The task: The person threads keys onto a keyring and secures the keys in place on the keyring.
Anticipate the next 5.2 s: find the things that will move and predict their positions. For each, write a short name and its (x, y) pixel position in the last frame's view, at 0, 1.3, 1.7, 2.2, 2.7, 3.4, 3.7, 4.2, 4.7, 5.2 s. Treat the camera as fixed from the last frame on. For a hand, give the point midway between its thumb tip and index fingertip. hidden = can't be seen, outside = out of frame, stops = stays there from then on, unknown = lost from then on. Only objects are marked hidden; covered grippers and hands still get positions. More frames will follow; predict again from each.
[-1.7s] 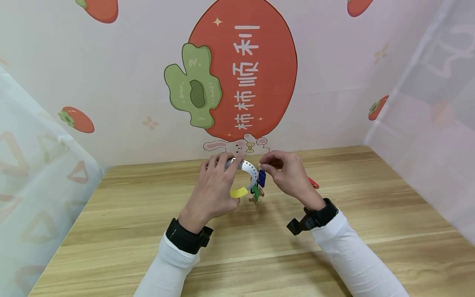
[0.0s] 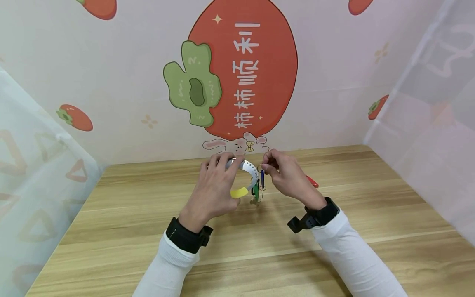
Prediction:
right hand: (259, 167) (257, 171) (255, 169) (255, 172) (255, 171) (254, 173) stops

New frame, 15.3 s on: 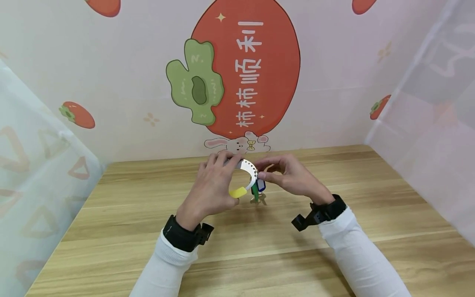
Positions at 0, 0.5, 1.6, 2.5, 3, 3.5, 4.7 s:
key with blue tag: (261, 185) (262, 187) (267, 183) (273, 177) stops

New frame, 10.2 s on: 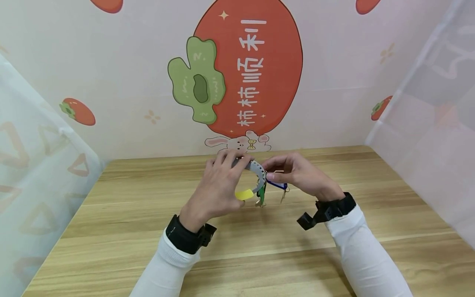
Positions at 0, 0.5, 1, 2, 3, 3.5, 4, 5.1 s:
key with blue tag: (277, 184) (279, 185) (267, 184) (272, 193) (266, 190) stops
right hand: (261, 174) (261, 175) (261, 173) (265, 182) (261, 180) stops

